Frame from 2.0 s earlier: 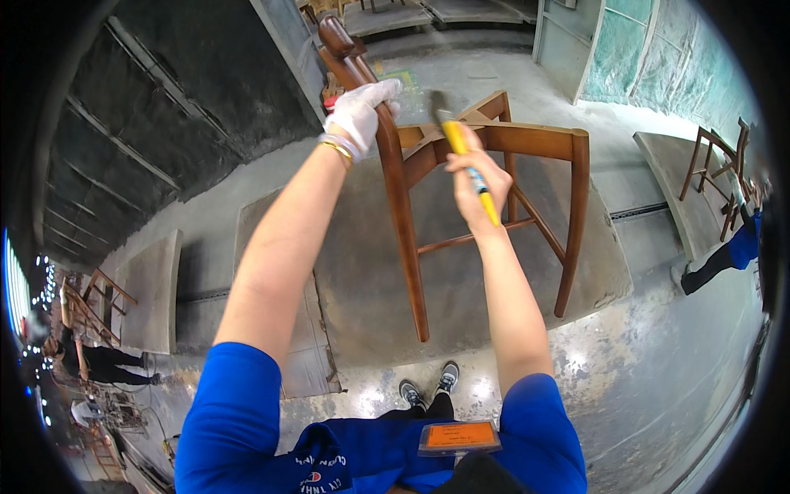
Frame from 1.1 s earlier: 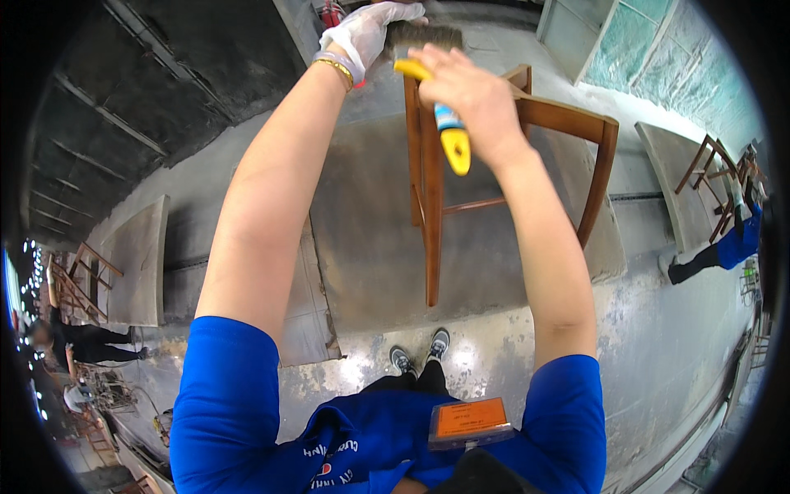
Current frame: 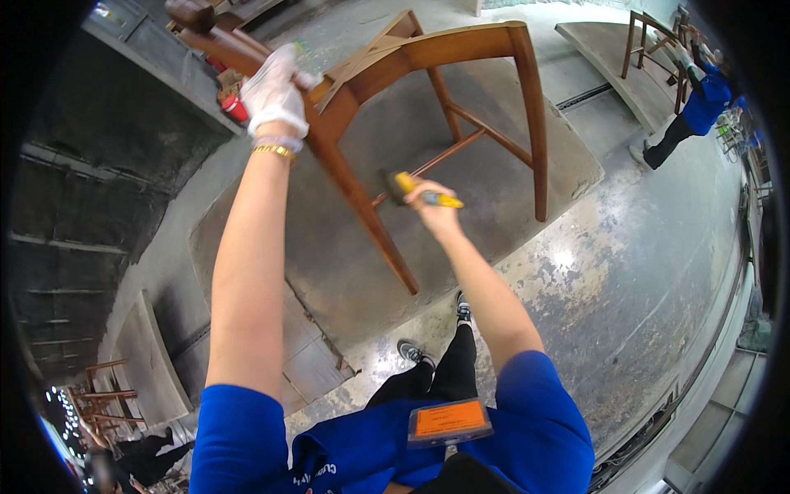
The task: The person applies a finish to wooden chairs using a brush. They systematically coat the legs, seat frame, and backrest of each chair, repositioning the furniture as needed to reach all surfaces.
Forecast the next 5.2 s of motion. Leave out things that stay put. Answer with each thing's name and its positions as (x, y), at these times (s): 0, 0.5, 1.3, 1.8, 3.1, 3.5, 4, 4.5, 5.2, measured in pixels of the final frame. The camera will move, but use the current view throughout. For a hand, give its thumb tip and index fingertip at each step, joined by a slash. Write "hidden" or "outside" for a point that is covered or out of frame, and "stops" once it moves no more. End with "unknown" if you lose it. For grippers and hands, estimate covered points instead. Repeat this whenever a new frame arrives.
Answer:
brown wooden chair frame: (377, 72) (395, 56) (347, 81) (357, 130) (439, 9) (444, 3) outside outside outside
yellow-handled paintbrush: (415, 190) (422, 176) (427, 176) (438, 232) (576, 165) (621, 233) (613, 219) (604, 206) (595, 62)
left hand: (288, 49)/(296, 56) (281, 54)/(289, 58) (285, 22)/(291, 36) (298, 11)/(303, 23) (304, 19)/(308, 30) (273, 1)/(278, 8) outside outside (403, 341)/(389, 340)
right hand: (409, 201)/(411, 201) (424, 186)/(425, 182) (432, 184)/(442, 185) (439, 243)/(449, 241) (580, 169)/(587, 170) (623, 226)/(625, 227) (600, 188)/(600, 192) (603, 196)/(605, 197) (604, 79)/(628, 86)

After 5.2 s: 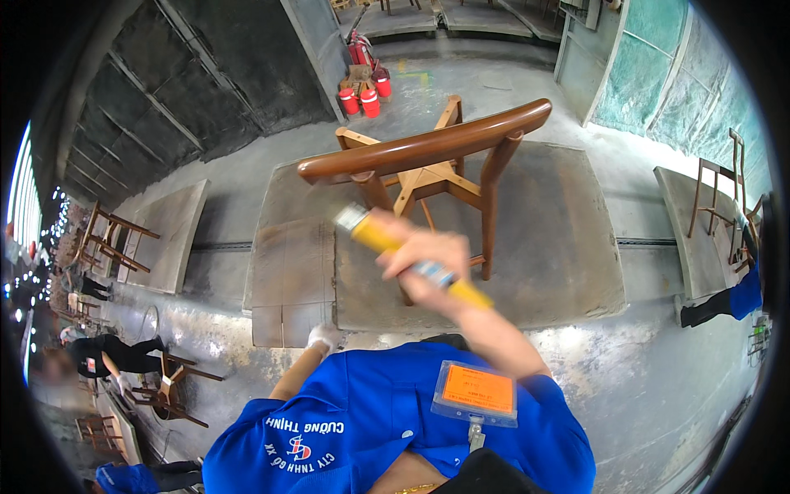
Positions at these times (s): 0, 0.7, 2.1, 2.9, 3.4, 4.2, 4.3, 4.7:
brown wooden chair frame: (426, 177) (426, 177) (406, 141) (384, 130) (387, 128) (368, 174) (376, 206) (403, 132)
yellow-handled paintbrush: (393, 245) (429, 230) (504, 227) (429, 273) (411, 272) (382, 233) (377, 190) (415, 355)
left hand: (341, 341)/(334, 335) (329, 305)/(326, 300) (330, 92)/(332, 109) (331, 85)/(327, 92) (334, 80)/(332, 86) (348, 76)/(351, 79) (353, 80)/(354, 83) (363, 81)/(362, 84)
right hand: (410, 254)/(405, 263) (439, 242)/(447, 247) (504, 234)/(509, 238) (429, 285)/(426, 284) (422, 279)/(420, 280) (391, 248)/(381, 238) (383, 211)/(374, 203) (418, 353)/(415, 353)

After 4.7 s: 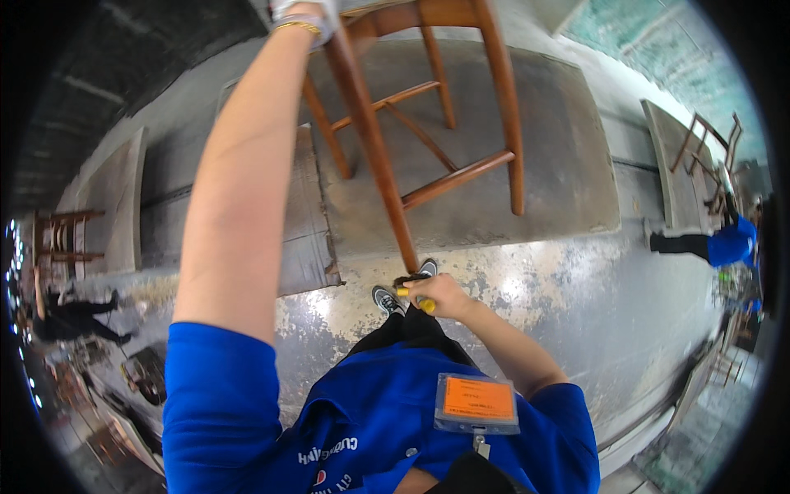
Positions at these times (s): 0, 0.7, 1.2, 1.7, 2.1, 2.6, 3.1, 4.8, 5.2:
brown wooden chair frame: (395, 20) (393, 15) (408, 15) (425, 26) (440, 30) (447, 33) (449, 32) (464, 41) (461, 28)
yellow-handled paintbrush: (413, 295) (544, 160) (552, 108) (558, 140) (569, 61) (517, 81) (466, 81) outside (649, 24)
right hand: (416, 292)/(414, 293) (540, 169)/(546, 177) (548, 118)/(557, 125) (552, 131)/(550, 138) (580, 62)/(590, 65) (512, 100)/(518, 102) (464, 108)/(474, 109) outside (639, 27)/(650, 33)

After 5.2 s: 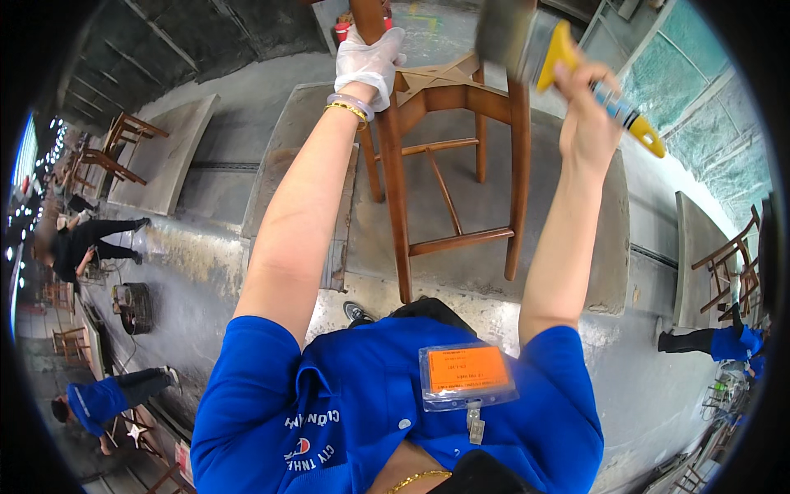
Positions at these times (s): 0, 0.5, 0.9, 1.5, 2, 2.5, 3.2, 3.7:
brown wooden chair frame: (438, 86) (446, 90) (446, 86) (456, 94) (488, 116) (479, 142) (482, 131) (482, 131)
yellow-handled paintbrush: (565, 64) (444, 177) (473, 205) (439, 240) (514, 295) (475, 263) (474, 251) (451, 248)
left hand: (400, 35)/(389, 33) (404, 29)/(397, 25) (405, 21)/(397, 21) (418, 38)/(409, 35) (468, 76)/(451, 77) (436, 112)/(429, 115) (254, 319)/(247, 306) (273, 277)/(271, 269)
right hand: (553, 71)/(566, 74) (449, 187)/(448, 190) (471, 201)/(473, 197) (442, 242)/(442, 239) (511, 300)/(517, 299) (472, 272)/(473, 268) (463, 255)/(463, 251) (444, 256)/(442, 251)

